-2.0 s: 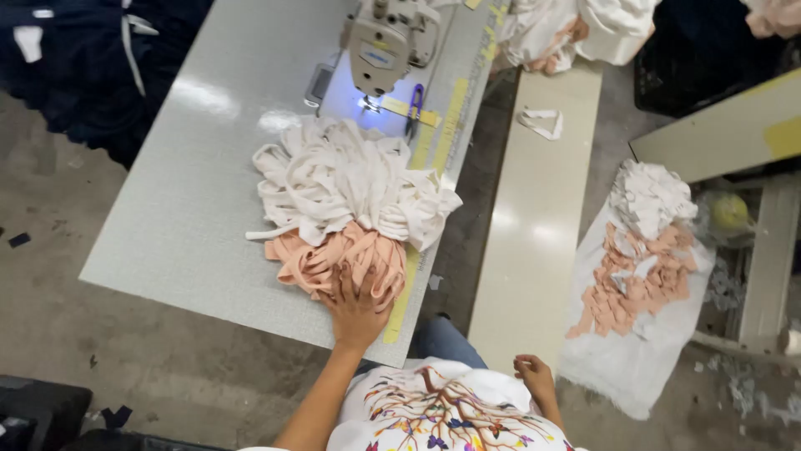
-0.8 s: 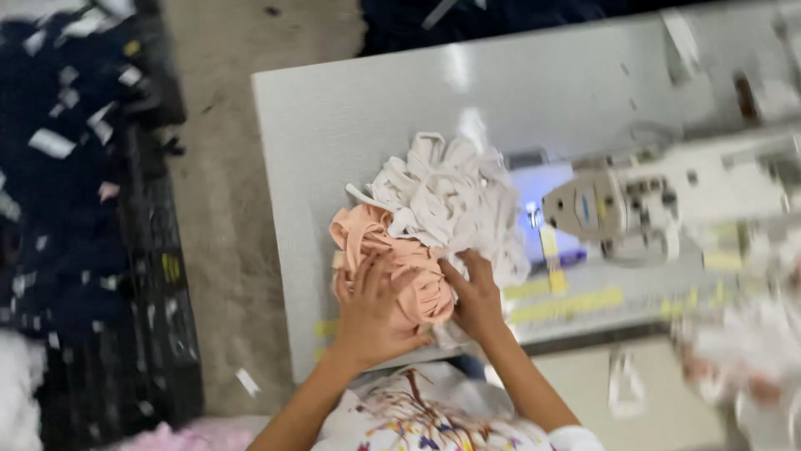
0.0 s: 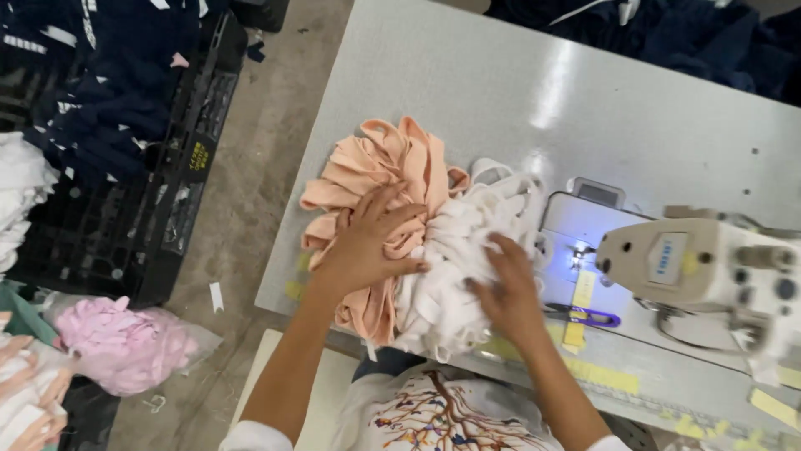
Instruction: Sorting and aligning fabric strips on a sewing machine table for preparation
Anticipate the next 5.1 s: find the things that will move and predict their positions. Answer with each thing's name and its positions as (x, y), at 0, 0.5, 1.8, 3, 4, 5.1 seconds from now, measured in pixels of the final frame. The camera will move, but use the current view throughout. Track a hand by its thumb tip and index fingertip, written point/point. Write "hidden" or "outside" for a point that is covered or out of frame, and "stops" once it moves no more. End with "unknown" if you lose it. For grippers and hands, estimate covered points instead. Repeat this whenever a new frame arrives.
bundle of peach fabric strips: (376, 213) (367, 249) (374, 311) (373, 312) (373, 353) (374, 303)
bundle of white fabric strips: (469, 257) (476, 274) (472, 273) (487, 320) (477, 299) (494, 278)
long white fabric tie strip: hidden hidden hidden (550, 339) (406, 332) (524, 405)
left hand: (426, 271)/(427, 209) (412, 312)/(415, 267) (386, 328)/(404, 314) (441, 303)/(428, 292) (380, 328)/(374, 313) (457, 290)/(467, 272)
right hand: (468, 280)/(481, 249) (444, 324)/(448, 297) (535, 299)/(533, 281) (557, 333)/(527, 336) (468, 281)/(475, 264) (507, 404)/(490, 384)

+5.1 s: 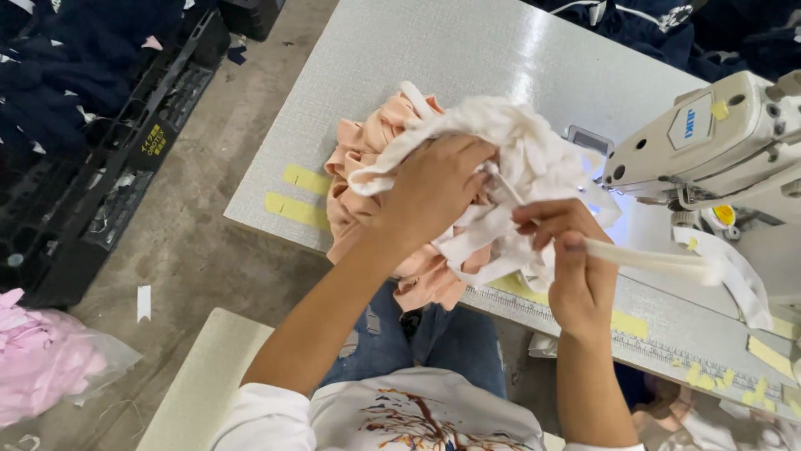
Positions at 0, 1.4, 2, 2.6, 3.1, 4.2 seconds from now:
bundle of peach fabric strips: (382, 200) (385, 190) (406, 228) stops
bundle of white fabric strips: (519, 169) (529, 183) (535, 180) (544, 181) (556, 204) (535, 206)
long white fabric tie strip: (588, 244) (473, 262) (477, 253) (440, 230) (442, 203) (485, 288)
left hand: (482, 174)/(494, 154) (479, 203)/(477, 197) (411, 170)/(413, 157) (369, 175)/(375, 186) (506, 92)/(524, 105) (464, 380)/(412, 398)
right hand: (574, 231)/(534, 250) (494, 213)/(499, 209) (509, 206)/(513, 205) (511, 200)/(514, 197) (502, 201)/(507, 201) (526, 157)/(535, 141)

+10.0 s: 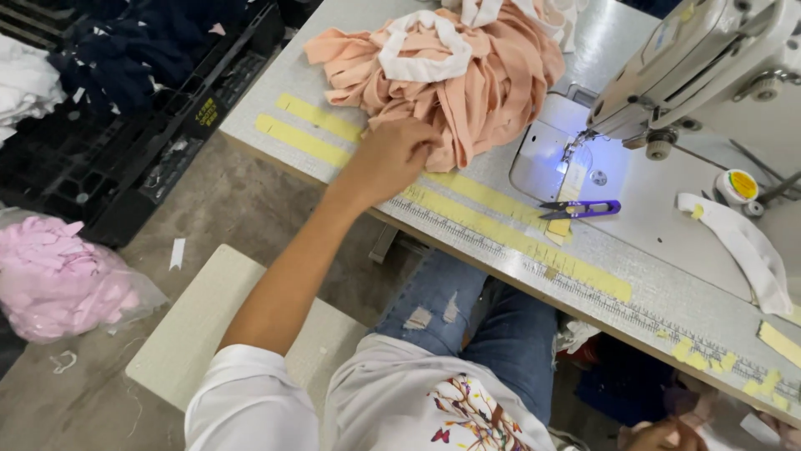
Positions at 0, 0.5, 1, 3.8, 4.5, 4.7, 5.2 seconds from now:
bundle of peach fabric strips: (451, 81) (454, 77) (465, 57) stops
white fabric loop: hidden hidden hidden outside (582, 229) (606, 203) (644, 236)
peach fabric loop: hidden hidden (495, 58) (608, 320) (656, 334) (655, 307) (703, 329)
left hand: (427, 141)/(441, 146) (394, 38)/(403, 32) (498, 20)/(503, 23) outside (483, 156)/(513, 159) (539, 170)/(537, 186) (563, 145)/(578, 149)

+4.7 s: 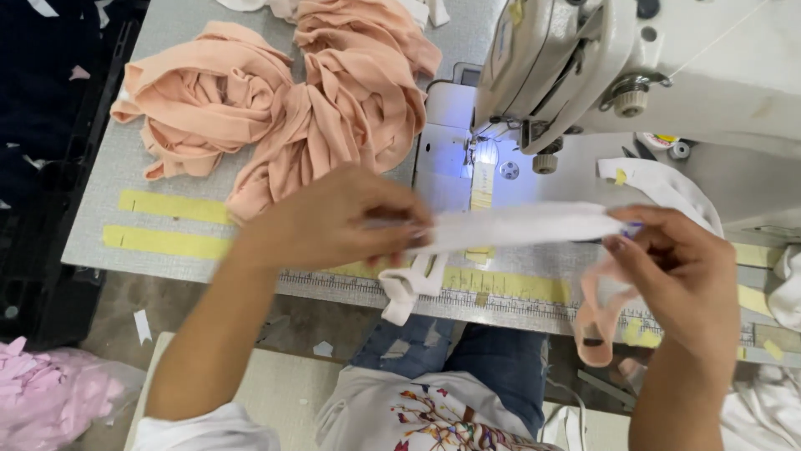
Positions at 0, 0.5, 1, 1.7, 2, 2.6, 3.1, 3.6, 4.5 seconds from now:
white fabric loop: (519, 227) (573, 239) (534, 251) (644, 324) (627, 311) (488, 266) (460, 264) (513, 273) (486, 253)
white fabric loop: (411, 286) (411, 286) (434, 281) (546, 217) (514, 219) (577, 197) (663, 197) stops
peach fabric loop: (601, 313) (661, 293) (566, 299) (660, 386) (604, 360) (579, 302) (498, 309) (508, 353) (525, 336)
left hand: (423, 237)/(432, 243) (436, 210)/(461, 197) (501, 253)/(531, 214) (528, 232)/(546, 194) (629, 308)/(609, 339) (485, 284)/(514, 233) (437, 182)/(466, 151) (513, 291)/(558, 285) (492, 260)/(467, 234)
right hand: (611, 242)/(611, 212) (732, 253)/(727, 246) (585, 268)/(578, 273) (736, 392)/(715, 354) (623, 347)/(626, 328) (588, 212)/(594, 213) (480, 382)/(492, 396) (497, 316)/(503, 308) (575, 325)/(578, 301)

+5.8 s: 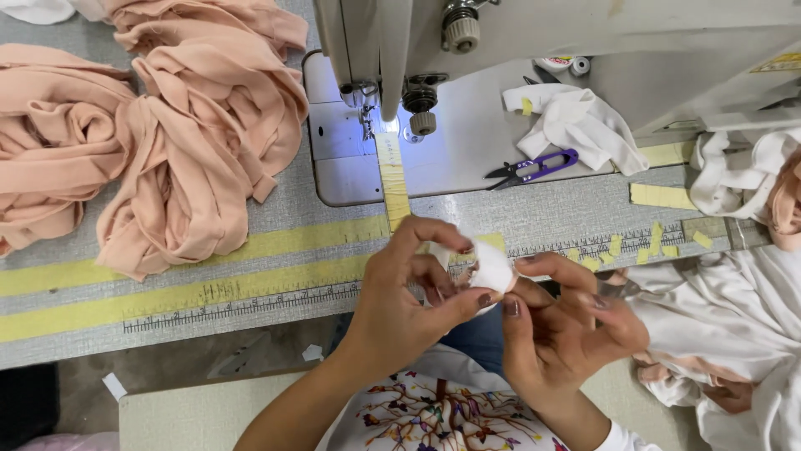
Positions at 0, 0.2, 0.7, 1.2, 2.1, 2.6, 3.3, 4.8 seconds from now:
bundle of peach fabric strips: (138, 132) (138, 132) (138, 132) (138, 132) (106, 96) (106, 67) (81, 101) (81, 101)
white fabric loop: (492, 268) (486, 266) (455, 347) (444, 300) (460, 274) (459, 266) (463, 291) (457, 336)
peach fabric loop: (528, 293) (520, 291) (440, 322) (436, 284) (462, 299) (467, 291) (448, 315) (465, 324)
left hand: (488, 293)/(458, 251) (490, 292)/(470, 295) (448, 359)/(435, 364) (387, 277)/(404, 276) (184, 158)/(151, 86) (110, 115)/outside (434, 304)/(449, 264) (439, 392)/(422, 374)
right hand: (522, 298)/(590, 305) (513, 297)/(577, 307) (502, 277)/(467, 291) (487, 315)/(490, 287) (491, 273)/(488, 272) (488, 264)/(481, 261) (498, 298)/(496, 266) (516, 382)/(510, 367)

